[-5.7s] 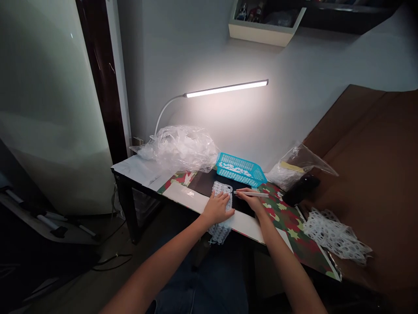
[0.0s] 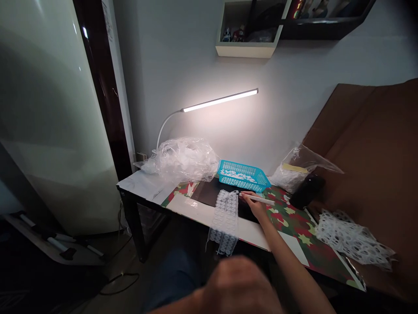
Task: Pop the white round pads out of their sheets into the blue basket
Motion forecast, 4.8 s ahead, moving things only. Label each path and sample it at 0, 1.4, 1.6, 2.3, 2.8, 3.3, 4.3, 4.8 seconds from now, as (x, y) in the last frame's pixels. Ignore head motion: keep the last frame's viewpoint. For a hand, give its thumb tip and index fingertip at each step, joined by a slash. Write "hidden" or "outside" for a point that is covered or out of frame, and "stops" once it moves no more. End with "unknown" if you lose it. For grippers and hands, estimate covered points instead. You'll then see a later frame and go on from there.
thin white stick tool: (258, 199) (238, 201) (234, 202) (245, 198) (245, 199) (236, 204) (251, 202) (240, 206)
right hand: (243, 193)/(240, 194) (226, 199)/(222, 198) (224, 198)/(221, 195) (231, 197)/(229, 197) (232, 198)/(229, 198) (228, 200)/(224, 195) (237, 200)/(233, 200) (236, 200)/(228, 196)

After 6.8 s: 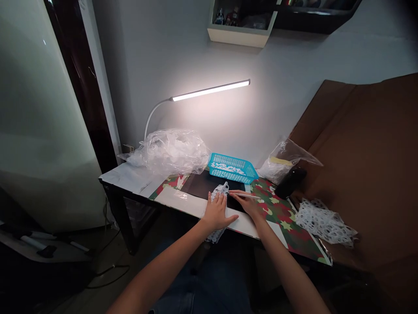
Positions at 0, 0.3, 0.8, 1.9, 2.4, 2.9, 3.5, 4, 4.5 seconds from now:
thin white stick tool: (246, 195) (242, 200) (241, 203) (247, 199) (240, 206) (244, 198) (240, 200) (240, 203) (239, 204)
left hand: (239, 215)/(227, 196) (239, 216)/(229, 197) (238, 216)/(229, 198) (232, 211)/(230, 203) (231, 211)/(230, 205) (231, 212)/(230, 203) stops
right hand: (233, 193)/(230, 193) (231, 196)/(227, 195) (231, 198)/(225, 196) (234, 196)/(230, 196) (231, 201)/(224, 198) (232, 194)/(228, 194) (227, 198)/(224, 197) stops

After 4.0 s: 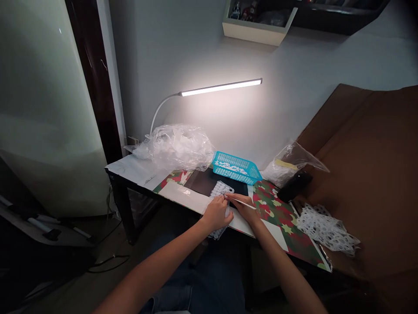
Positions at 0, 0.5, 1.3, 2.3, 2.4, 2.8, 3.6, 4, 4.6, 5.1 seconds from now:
thin white stick tool: (242, 202) (242, 203) (239, 197) (241, 203) (240, 204) (239, 204) (239, 207) (245, 194) (242, 197) (236, 205)

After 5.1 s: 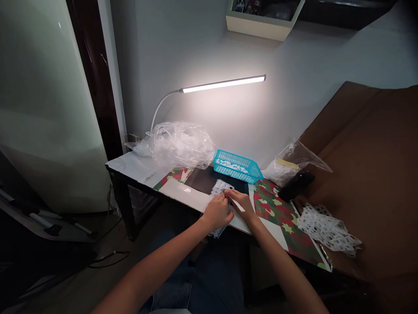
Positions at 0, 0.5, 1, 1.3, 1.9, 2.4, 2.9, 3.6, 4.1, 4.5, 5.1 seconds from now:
thin white stick tool: (236, 203) (237, 196) (238, 195) (236, 196) (237, 197) (236, 200) (230, 195) (233, 196) (233, 198) (228, 198) (234, 192)
right hand: (228, 196)/(223, 196) (228, 191)/(226, 194) (226, 192)/(225, 193) (224, 193)/(222, 194) (223, 193)/(222, 193) (222, 194)/(219, 194) (221, 190)/(220, 192) (218, 190)/(219, 191) (219, 192)/(217, 193) (217, 190)/(216, 192) (219, 188)/(219, 191)

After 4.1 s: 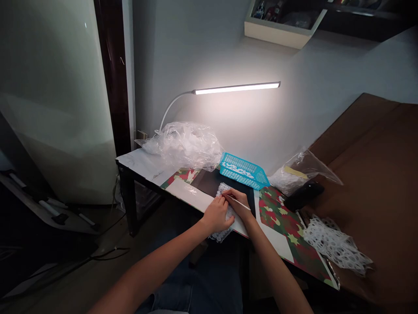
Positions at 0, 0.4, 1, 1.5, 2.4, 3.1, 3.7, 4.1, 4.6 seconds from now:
sheet of white round pads: (225, 209) (225, 210) (223, 214) (226, 207) (228, 197) stops
thin white stick tool: (239, 202) (235, 202) (241, 196) (242, 193) (244, 195) (239, 199) (237, 205) (247, 199) (246, 203)
left hand: (234, 217)/(229, 202) (234, 217)/(230, 200) (236, 212)/(229, 204) (226, 220)/(228, 201) (222, 208)/(227, 204) stops
right hand: (225, 195)/(223, 196) (224, 193)/(222, 195) (226, 192)/(225, 194) (227, 190)/(226, 192) (229, 190)/(226, 186) (227, 196)/(224, 193) (226, 195)/(223, 195) (229, 194)/(228, 193) (231, 195)/(228, 198)

